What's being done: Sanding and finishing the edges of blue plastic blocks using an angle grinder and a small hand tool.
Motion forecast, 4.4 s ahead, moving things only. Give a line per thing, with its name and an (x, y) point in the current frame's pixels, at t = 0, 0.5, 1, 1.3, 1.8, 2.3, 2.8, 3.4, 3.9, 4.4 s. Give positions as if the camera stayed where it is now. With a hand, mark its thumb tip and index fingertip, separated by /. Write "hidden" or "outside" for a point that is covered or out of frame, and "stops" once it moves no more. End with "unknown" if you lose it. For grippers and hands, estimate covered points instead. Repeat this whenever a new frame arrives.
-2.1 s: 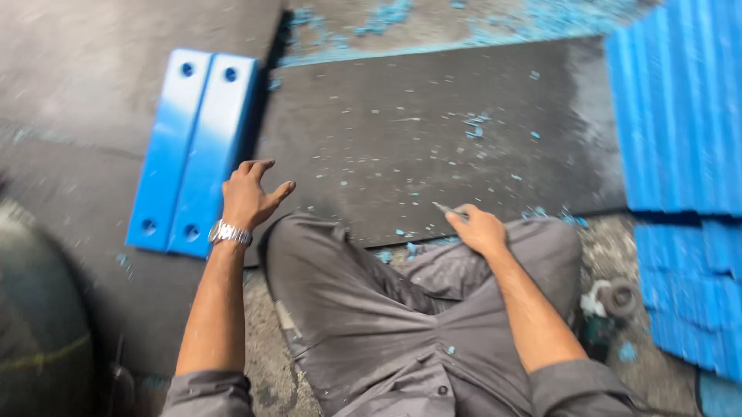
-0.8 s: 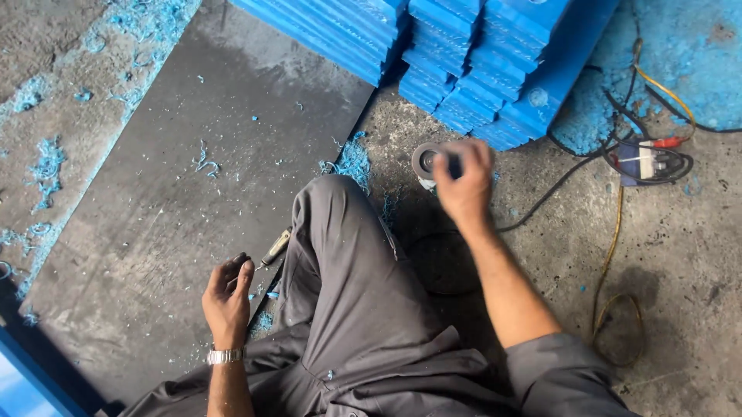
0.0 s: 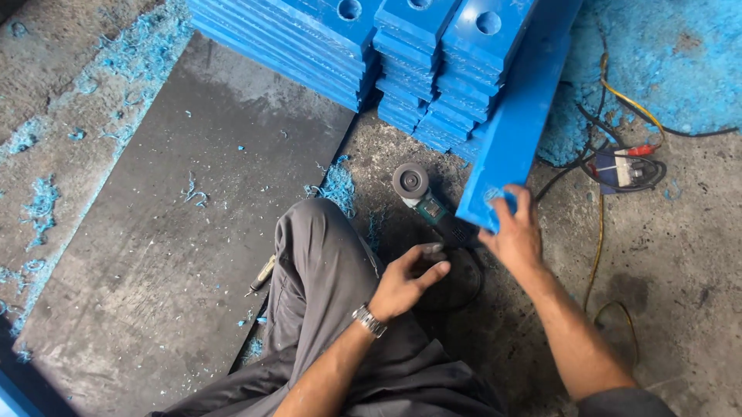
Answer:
long blue plastic block with two holes: (518, 122) (507, 164) (414, 217) (286, 235) (229, 214) (218, 222) (210, 224) (207, 219) (208, 228) (204, 234)
green and white angle grinder: (428, 206) (428, 206) (428, 206) (428, 206) (428, 206) (428, 206) (428, 206) (451, 172) (379, 168) (262, 162)
left hand: (446, 267)/(441, 253) (455, 238)/(443, 237) (329, 286)/(329, 281) (178, 339)/(173, 311) (180, 300)/(198, 295) (195, 287)/(167, 287) (204, 273)/(177, 264) (212, 269)/(171, 256) (207, 274)/(177, 264) (201, 280)/(177, 276)
right hand: (480, 233)/(494, 203) (458, 265)/(469, 234) (459, 190)/(447, 175) (337, 198)/(340, 198) (234, 183)/(253, 190) (228, 192)/(250, 206) (358, 239)/(361, 232) (443, 191)/(470, 170) (385, 171)/(390, 181) (275, 180)/(276, 164)

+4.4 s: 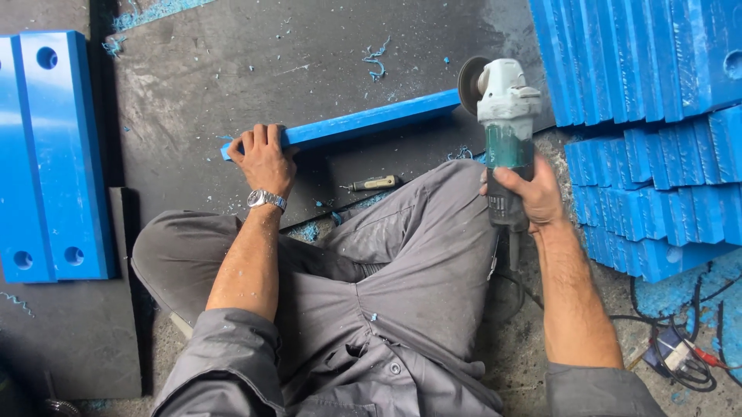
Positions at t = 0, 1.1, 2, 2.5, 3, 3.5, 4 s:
long blue plastic block with two holes: (350, 124) (331, 123) (330, 124) (351, 117) (370, 112) (382, 106) (384, 103)
green and white angle grinder: (508, 141) (462, 136) (412, 141) (420, 144) (400, 145) (341, 159) (313, 166)
left hand: (294, 151)/(282, 130) (281, 151)/(271, 124) (283, 150)/(276, 125) (278, 152)/(263, 127) (287, 155)/(266, 135) (292, 154)/(273, 133) (294, 155)/(275, 132)
right hand: (505, 168)/(500, 147) (443, 156)/(462, 135) (397, 168)/(422, 132) (400, 170)/(421, 142) (380, 172)/(403, 142) (334, 193)/(349, 151) (307, 201)/(319, 153)

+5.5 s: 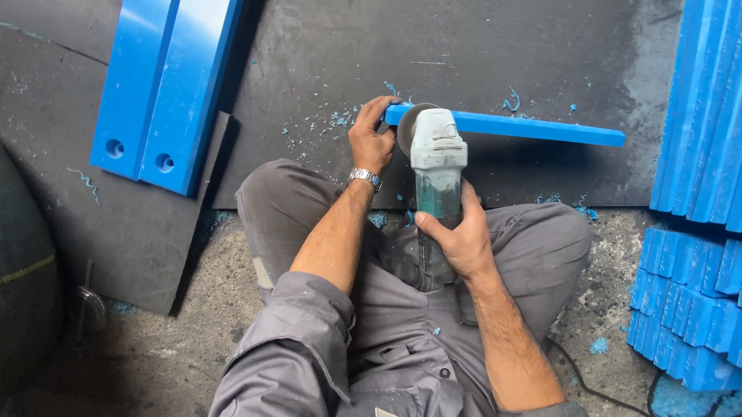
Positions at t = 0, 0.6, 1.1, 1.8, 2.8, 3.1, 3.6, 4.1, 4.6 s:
long blue plastic block with two holes: (504, 126) (504, 132) (510, 133) (507, 132) (431, 121) (433, 121) (437, 123) (505, 64) (578, 131)
green and white angle grinder: (438, 188) (537, 195) (465, 202) (576, 212) (465, 185) (526, 180) (645, 253) (636, 302) (631, 325)
left hand: (393, 124)/(394, 97) (405, 128)/(396, 99) (402, 125)/(399, 97) (391, 126)/(400, 103) (356, 119)/(362, 108) (358, 120)/(364, 106) (425, 127)/(437, 111) (476, 82)/(491, 53) (534, 166)/(586, 143)
right hand: (418, 216)/(441, 177) (519, 209)/(530, 194) (449, 230)/(462, 193) (555, 221)/(567, 207) (445, 204)/(475, 168) (504, 195)/(527, 174) (640, 264)/(622, 237) (628, 319)/(606, 289) (598, 340)/(612, 303)

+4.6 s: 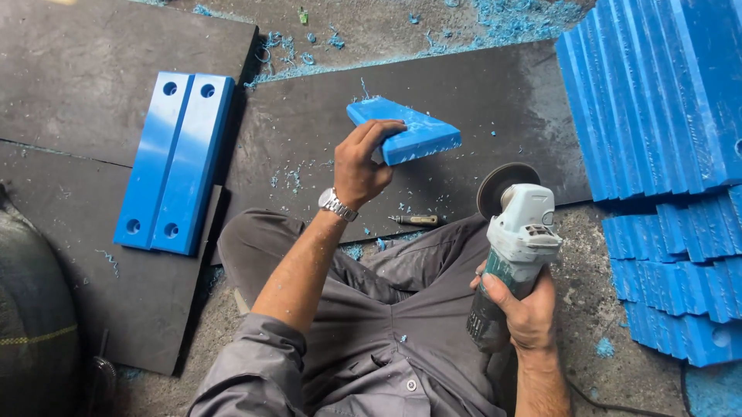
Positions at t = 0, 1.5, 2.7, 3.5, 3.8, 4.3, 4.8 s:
long blue plastic block with two holes: (398, 123) (383, 158) (388, 154) (393, 159) (392, 156) stops
green and white angle grinder: (511, 263) (485, 273) (442, 281) (442, 314) (453, 305) (503, 290) (489, 274)
left hand: (389, 155)/(400, 127) (389, 191)/(392, 170) (397, 197)/(400, 172) (412, 208)/(407, 179) (407, 205)/(405, 180) (386, 189)/(396, 163) (387, 188)/(394, 165)
right hand: (487, 280)/(497, 252) (450, 289)/(468, 264) (413, 303)/(442, 255) (418, 341)/(441, 284) (429, 329)/(449, 284) (475, 307)/(492, 277) (460, 290)/(481, 258)

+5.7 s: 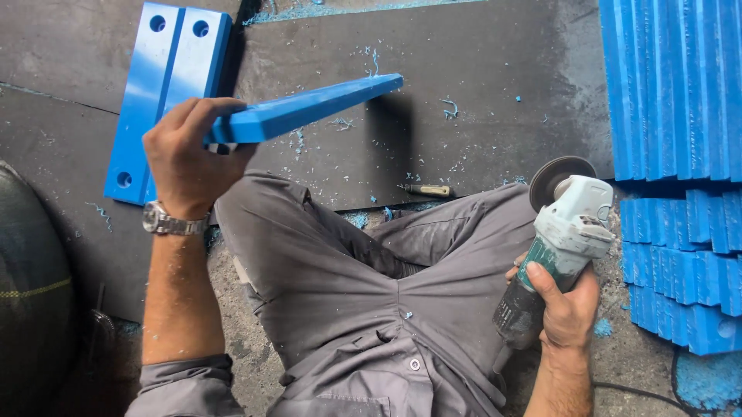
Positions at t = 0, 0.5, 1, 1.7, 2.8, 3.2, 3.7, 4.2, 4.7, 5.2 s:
long blue plastic block with two holes: (319, 104) (319, 106) (401, 129) (385, 139) (367, 130) (365, 129) (366, 131) (364, 129) (411, 131) (417, 128)
green and white angle grinder: (555, 257) (538, 254) (532, 235) (518, 180) (493, 167) (472, 162) (481, 163) (478, 164) (472, 162) (433, 154)
left hand: (254, 134)/(242, 112) (271, 140)/(245, 106) (327, 125)/(308, 105) (296, 134)/(289, 116) (346, 139)/(345, 118) (345, 139)/(346, 117) (346, 140)/(346, 119) (346, 139)/(344, 119) (384, 140)/(391, 122) (321, 141)/(320, 127)
right hand: (531, 268)/(539, 244) (516, 265)/(525, 242) (512, 242)/(520, 225) (500, 181)/(514, 175) (475, 167)/(494, 162) (452, 166)/(474, 160) (460, 162)/(479, 160) (458, 163)/(476, 163) (457, 162)/(468, 159) (415, 161)/(434, 154)

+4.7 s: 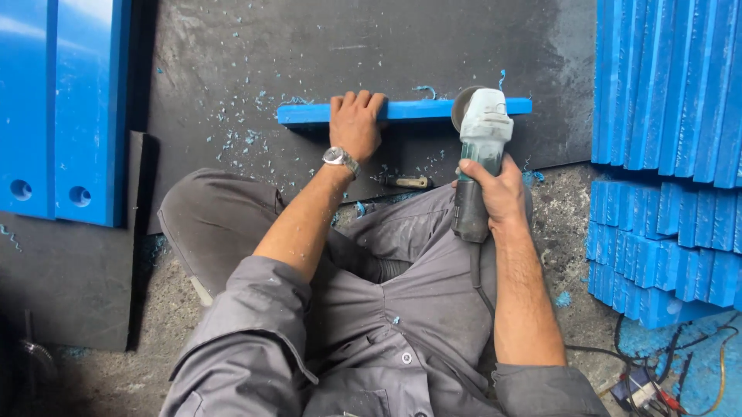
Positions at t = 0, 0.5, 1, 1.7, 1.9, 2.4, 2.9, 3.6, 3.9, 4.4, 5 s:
long blue plastic block with two holes: (405, 110) (410, 103) (423, 102) (456, 109) stops
green and white angle grinder: (481, 159) (437, 148) (480, 152) (390, 161) (413, 159) (374, 161) (380, 162) (435, 160) (504, 152) (419, 156) (412, 167)
left hand: (373, 120)/(381, 100) (295, 119)/(292, 102) (314, 122)/(305, 97) (333, 132)/(337, 105) (334, 132)/(339, 106) (335, 133)/(338, 105) (332, 132)/(337, 106) (336, 131)/(338, 105) stops
right hand: (466, 161)/(475, 152) (418, 159)/(436, 145) (463, 152)/(471, 145) (373, 177)/(395, 160) (388, 174)/(407, 155) (354, 179)/(374, 157) (365, 179)/(382, 159) (416, 173)/(437, 156) (482, 152)/(498, 147) (406, 169)/(425, 150) (398, 182)/(417, 161)

